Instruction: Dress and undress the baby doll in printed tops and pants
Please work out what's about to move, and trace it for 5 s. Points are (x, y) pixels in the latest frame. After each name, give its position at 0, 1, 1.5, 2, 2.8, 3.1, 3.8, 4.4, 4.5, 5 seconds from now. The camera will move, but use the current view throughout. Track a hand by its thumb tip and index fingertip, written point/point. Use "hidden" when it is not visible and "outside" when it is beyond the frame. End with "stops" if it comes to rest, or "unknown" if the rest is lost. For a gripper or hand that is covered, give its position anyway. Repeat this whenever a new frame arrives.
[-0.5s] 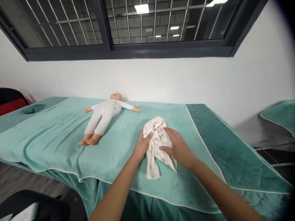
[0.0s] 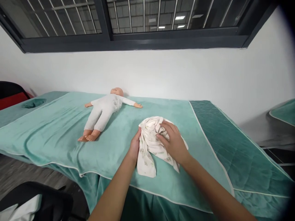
cream printed baby top: (150, 145) (152, 143) (160, 144) (162, 146) (190, 143) (187, 142) (170, 139) (163, 139) (163, 139) (163, 133)
cream printed baby pants: (159, 129) (170, 140) (215, 132) (225, 149) (233, 154) stops
left hand: (142, 126)/(153, 126) (137, 127)/(147, 126) (138, 128)/(145, 125) (145, 126)/(145, 125) (161, 107)/(176, 90) (151, 88)/(168, 77) (143, 114)/(143, 109) (152, 127)/(151, 124) (154, 127)/(153, 125) (152, 120)/(150, 113)
right hand: (159, 136)/(158, 125) (171, 148)/(174, 128) (223, 132)/(230, 128) (228, 151)/(231, 145) (201, 98)/(183, 98) (218, 108)/(199, 101) (195, 115)/(192, 115) (170, 127)/(173, 124) (169, 127)/(173, 123) (170, 121)/(173, 117)

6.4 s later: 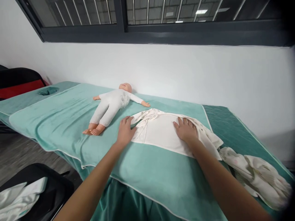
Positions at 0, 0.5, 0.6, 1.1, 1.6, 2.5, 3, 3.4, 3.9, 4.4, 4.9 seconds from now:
cream printed baby top: (164, 130) (163, 131) (162, 131) (163, 132) (161, 132) (171, 134) (171, 134) (169, 134) stops
left hand: (135, 127)/(135, 118) (127, 110)/(129, 105) (128, 110)/(131, 105) (135, 112)/(136, 114) (140, 131)/(141, 129) (157, 140)/(159, 138) (154, 137)/(156, 138) (138, 125)/(141, 127) (135, 128)/(135, 126) (135, 132)/(134, 127) (145, 133)/(145, 128)
right hand: (175, 122)/(180, 117) (175, 123)/(179, 118) (176, 122)/(179, 119) (157, 118)/(159, 115) (157, 114)/(159, 111) (164, 116)/(164, 114) (162, 116)/(163, 115) (159, 111)/(159, 108) (155, 115)/(155, 113) (152, 118)/(152, 113) (152, 116)/(152, 110)

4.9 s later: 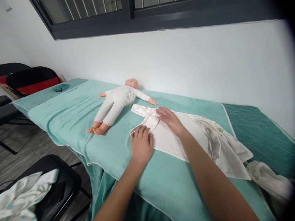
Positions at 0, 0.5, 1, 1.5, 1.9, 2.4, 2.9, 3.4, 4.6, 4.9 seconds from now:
cream printed baby top: (178, 139) (187, 134) (181, 133) (181, 134) (180, 134) (181, 133) (182, 134) stops
left hand: (151, 135)/(151, 130) (154, 135)/(152, 125) (153, 133)/(148, 124) (152, 132)/(149, 125) (151, 132)/(150, 126) (151, 133)/(150, 128) (150, 133)/(149, 128) (150, 133)/(151, 129) (154, 135)/(156, 131) (154, 134)/(153, 123)
right hand: (159, 116)/(159, 109) (157, 122)/(157, 112) (228, 132)/(230, 133) (247, 131)/(249, 125) (255, 136)/(257, 131) (217, 130)/(216, 128) (237, 127)/(231, 121) (212, 137)/(207, 137) (223, 135)/(215, 126) (221, 131)/(215, 124)

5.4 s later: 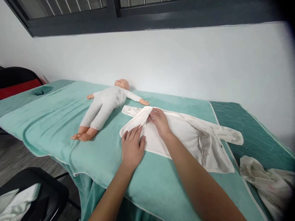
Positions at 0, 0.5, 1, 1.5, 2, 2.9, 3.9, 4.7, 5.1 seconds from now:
baby doll with white cloth body: (110, 98) (110, 98) (110, 98) (110, 98) (110, 98) (111, 99) (174, 123) (175, 127) (181, 132)
cream printed baby top: (177, 134) (179, 133) (170, 135) (170, 133) (160, 135) (160, 135) (160, 135) (150, 130) (152, 131)
left hand: (143, 136)/(143, 126) (141, 137)/(145, 132) (141, 138)/(145, 134) (140, 137)/(145, 134) (136, 138)/(140, 133) (99, 97)/(106, 104) (160, 124)/(161, 124) (142, 111)/(143, 113) (137, 109)/(138, 111)
right hand: (151, 112)/(152, 108) (150, 119)/(150, 107) (167, 119)/(167, 111) (178, 122)/(178, 115) (164, 124)/(166, 117) (119, 86)/(128, 87) (182, 100)/(187, 97) (151, 106)/(155, 103) (156, 112)/(159, 110)

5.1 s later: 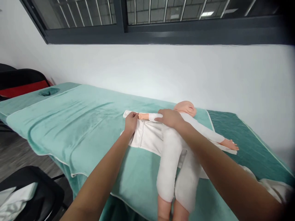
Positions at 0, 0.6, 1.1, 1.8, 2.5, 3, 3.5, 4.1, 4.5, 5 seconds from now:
baby doll with white cloth body: (177, 138) (174, 137) (184, 136) (184, 136) (184, 136) (184, 136) (184, 136) (184, 136) (172, 119) (169, 134)
cream printed baby top: (151, 136) (151, 135) (155, 135) (189, 146) (163, 129) (163, 131) (162, 130) (164, 120) (192, 153) (187, 147)
left hand: (138, 115)/(139, 116) (143, 116)/(142, 116) (149, 115)/(148, 117) (179, 115)/(176, 116) (166, 151)/(164, 150) (146, 125)/(143, 122) (129, 116)/(117, 110) (211, 115)/(212, 105) (195, 129)/(201, 125) (190, 122)/(192, 117)
right hand: (155, 118)/(159, 116) (160, 110)/(160, 109) (205, 129)/(200, 128) (188, 133)/(184, 125) (188, 132)/(186, 125) (188, 132)/(185, 125) (188, 132)/(185, 126) (187, 133)/(183, 124) (186, 138)/(182, 129) (201, 135)/(206, 139)

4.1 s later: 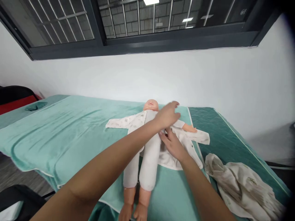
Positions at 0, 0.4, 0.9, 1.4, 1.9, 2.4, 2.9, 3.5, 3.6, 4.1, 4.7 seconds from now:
baby doll with white cloth body: (151, 139) (149, 121) (149, 135) (148, 138) (149, 136) (145, 135) stops
cream printed baby top: (141, 123) (165, 150) (168, 146) (174, 142) (166, 136) (153, 128) (140, 130) (139, 132) (138, 132) (145, 132) (150, 132)
left hand: (178, 114)/(179, 105) (172, 128)/(178, 123) (167, 122)/(170, 117) (164, 123)/(166, 121) (170, 125)/(173, 120) (149, 111)/(151, 112) (124, 134)/(125, 132) (125, 153)/(126, 140) (125, 153)/(126, 141) (121, 150)/(125, 146) (120, 150)/(124, 147)
right hand: (160, 132)/(159, 124) (160, 137)/(157, 129) (179, 132)/(184, 136) (201, 124)/(207, 130) (171, 132)/(170, 120) (169, 140)/(161, 125) (165, 141)/(159, 130) (154, 157)/(151, 149) (151, 153)/(145, 148) (179, 140)/(185, 133) (193, 133)/(199, 136)

